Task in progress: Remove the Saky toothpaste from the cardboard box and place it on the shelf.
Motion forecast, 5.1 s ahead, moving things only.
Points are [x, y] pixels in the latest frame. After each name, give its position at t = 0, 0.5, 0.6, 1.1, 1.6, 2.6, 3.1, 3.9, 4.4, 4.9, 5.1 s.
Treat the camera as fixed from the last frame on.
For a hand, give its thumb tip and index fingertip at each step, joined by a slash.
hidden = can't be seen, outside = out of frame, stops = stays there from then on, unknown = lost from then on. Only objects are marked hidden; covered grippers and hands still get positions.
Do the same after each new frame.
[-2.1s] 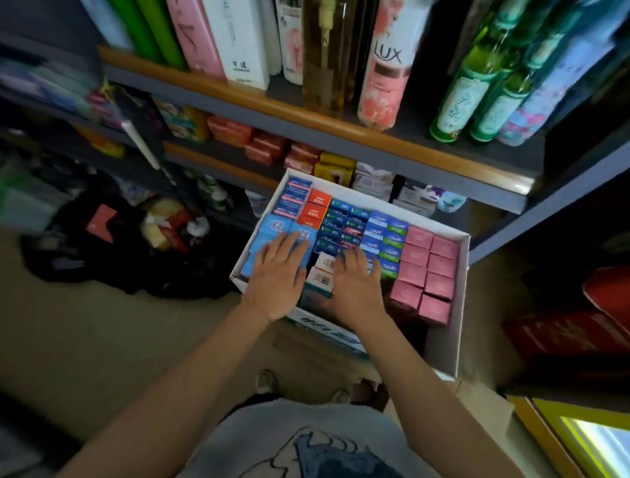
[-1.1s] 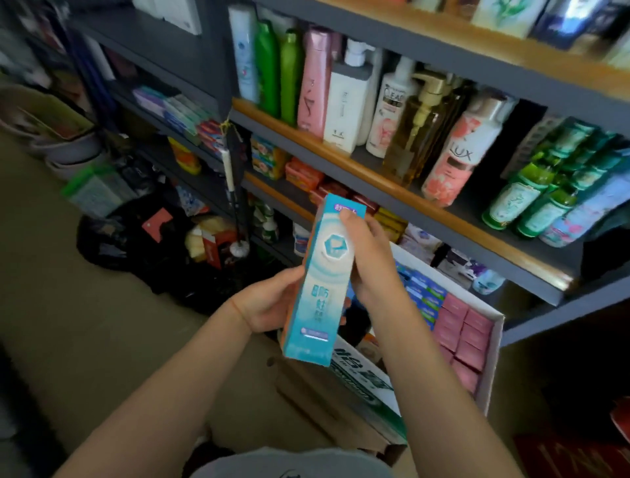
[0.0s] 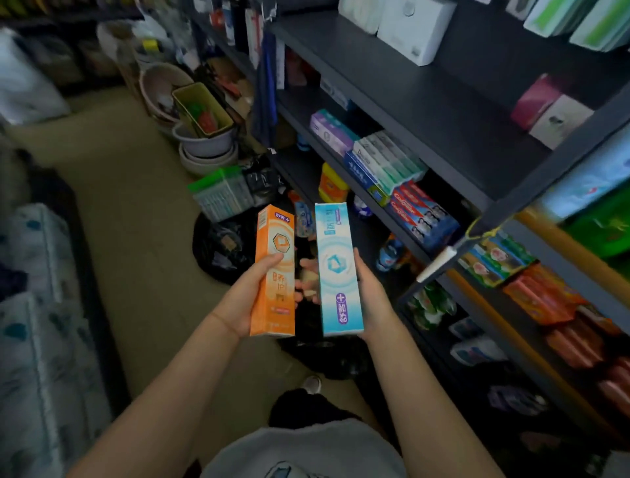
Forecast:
teal Saky toothpaste box: [338, 268] [320, 158] [319, 147] [312, 124] [320, 128] [325, 126] stops
orange Saky toothpaste box: [274, 270] [274, 168] [274, 159] [269, 134] [270, 135] [285, 134] [299, 120] [314, 104] [316, 108] [334, 107] [335, 111]
left hand: [284, 256]/[297, 266] [280, 148]/[289, 172] [281, 142]/[289, 161] [276, 125]/[281, 135] [278, 128]/[280, 133] [280, 123]/[297, 137] [290, 119]/[295, 119] [296, 96]/[292, 99] [314, 95]/[307, 96] [318, 99]/[322, 95] [319, 109]/[325, 106]
right hand: [346, 242]/[315, 261] [323, 152]/[314, 156] [324, 143]/[315, 144] [320, 112]/[311, 121] [322, 125]/[317, 135] [325, 125]/[315, 135] [295, 115]/[298, 126] [317, 101]/[313, 116] [320, 124]/[326, 110] [344, 123]/[350, 113] [342, 127]/[349, 115]

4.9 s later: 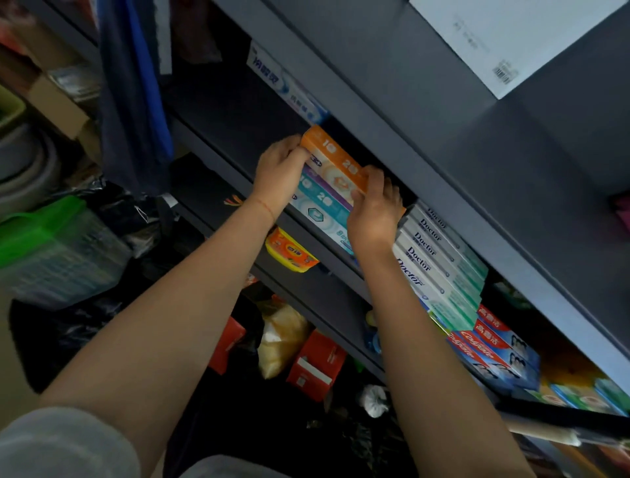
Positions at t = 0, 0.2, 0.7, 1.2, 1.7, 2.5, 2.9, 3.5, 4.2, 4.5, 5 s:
orange Saky toothpaste box: [340, 168] [338, 172] [351, 173] stops
left hand: [308, 154]/[322, 151] [307, 171]/[321, 165] [314, 148]/[327, 163] [300, 181]/[299, 164] [427, 398]/[429, 396] outside outside outside outside unknown
right hand: [358, 196]/[366, 176] [358, 209]/[365, 180] [332, 215]/[355, 190] [339, 248]/[340, 232] [463, 435]/[455, 433] outside outside outside unknown

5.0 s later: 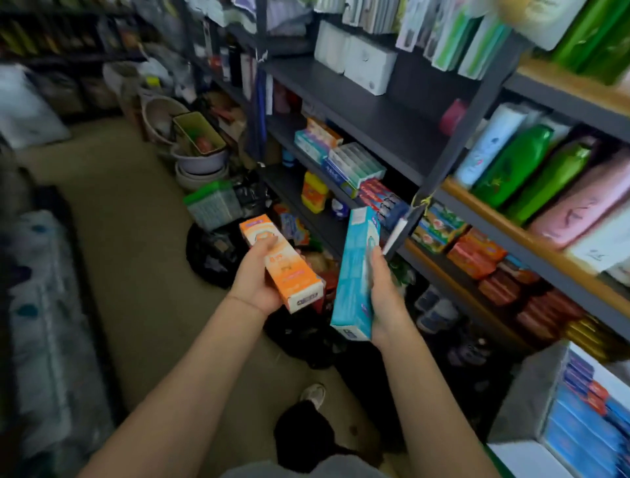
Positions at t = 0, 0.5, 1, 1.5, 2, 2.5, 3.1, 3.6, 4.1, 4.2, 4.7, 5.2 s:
teal Saky toothpaste box: [356, 274] [325, 168] [309, 134] [283, 127] [287, 136] [306, 124] [312, 122] [318, 129] stops
orange Saky toothpaste box: [282, 263] [272, 156] [274, 141] [257, 133] [273, 141] [267, 144] [270, 141] [277, 135] [283, 136] [286, 135] [306, 128] [312, 131]
left hand: [280, 240]/[288, 246] [282, 136]/[281, 140] [274, 117]/[286, 130] [258, 115]/[266, 121] [274, 127]/[281, 134] [270, 132]/[272, 135] [274, 129]/[276, 134] [276, 124]/[281, 131] [279, 131]/[280, 128] [282, 132]/[282, 124] [292, 118]/[292, 122] [299, 119]/[302, 123]
right hand: [363, 251]/[350, 263] [310, 155]/[317, 164] [316, 128]/[297, 133] [281, 120]/[280, 137] [285, 132]/[285, 138] [304, 120]/[303, 130] [316, 121]/[313, 121] [268, 126]/[275, 132] [281, 126]/[282, 135] [282, 128]/[282, 137] [305, 124]/[301, 132] [304, 147]/[299, 149]

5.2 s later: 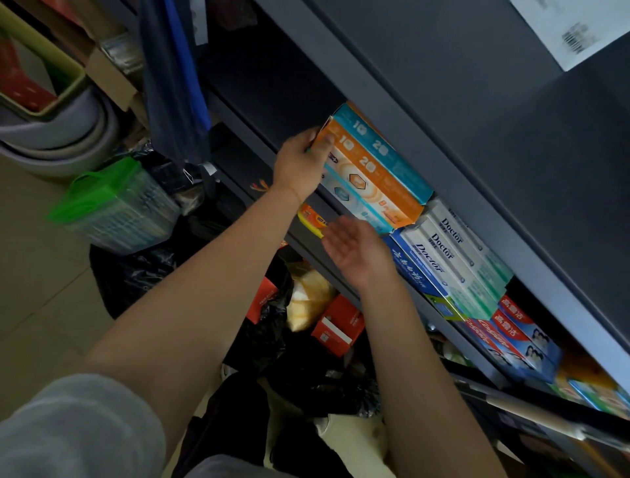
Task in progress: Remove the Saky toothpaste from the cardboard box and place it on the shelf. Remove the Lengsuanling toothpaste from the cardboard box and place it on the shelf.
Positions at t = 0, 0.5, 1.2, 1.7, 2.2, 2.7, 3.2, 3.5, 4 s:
left hand: [330, 133]/[334, 140] [376, 313]/[377, 316] outside outside outside outside outside outside outside
right hand: [348, 218]/[333, 220] [382, 356]/[370, 353] outside outside outside outside outside outside outside

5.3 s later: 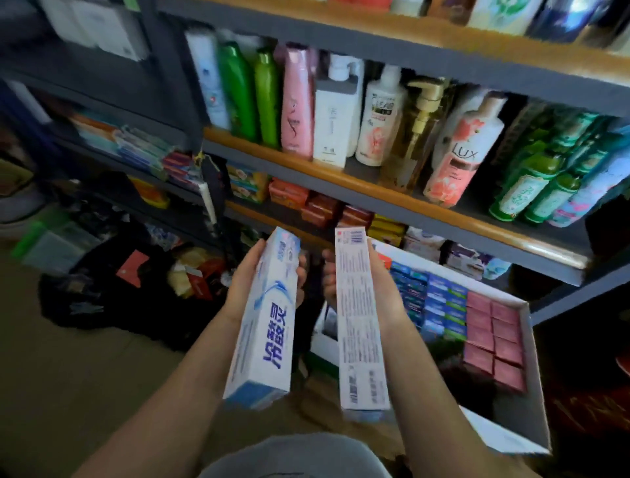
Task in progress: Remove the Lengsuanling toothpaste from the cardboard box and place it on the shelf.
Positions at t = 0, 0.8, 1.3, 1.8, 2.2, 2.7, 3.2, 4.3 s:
white and blue Lengsuanling toothpaste box: [359, 323] [123, 224] [26, 184] [7, 152] outside [14, 121] [28, 120] [72, 120]
white and blue Lengsuanling toothpaste box: [265, 317] [51, 228] outside outside outside outside outside outside

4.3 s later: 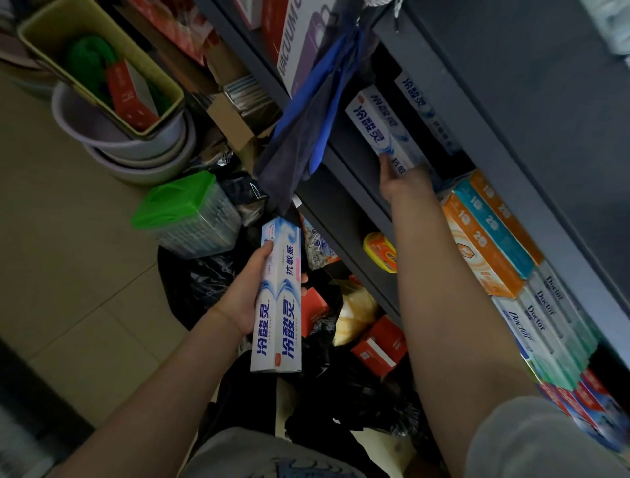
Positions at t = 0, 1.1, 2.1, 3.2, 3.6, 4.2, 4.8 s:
white and blue Lengsuanling toothpaste box: [278, 296] [293, 276] [398, 192] [373, 140] [385, 151] [473, 281] hidden
left hand: [276, 244]/[300, 262] [287, 237]/[311, 243] [366, 177]/[371, 184] [367, 173]/[366, 156] [373, 195]/[373, 174] [458, 449]/[459, 443] outside
right hand: [437, 163]/[398, 175] [336, 212]/[327, 210] [374, 188]/[381, 187] [393, 187]/[406, 154] [384, 202]/[413, 164] [486, 476]/[473, 471] outside

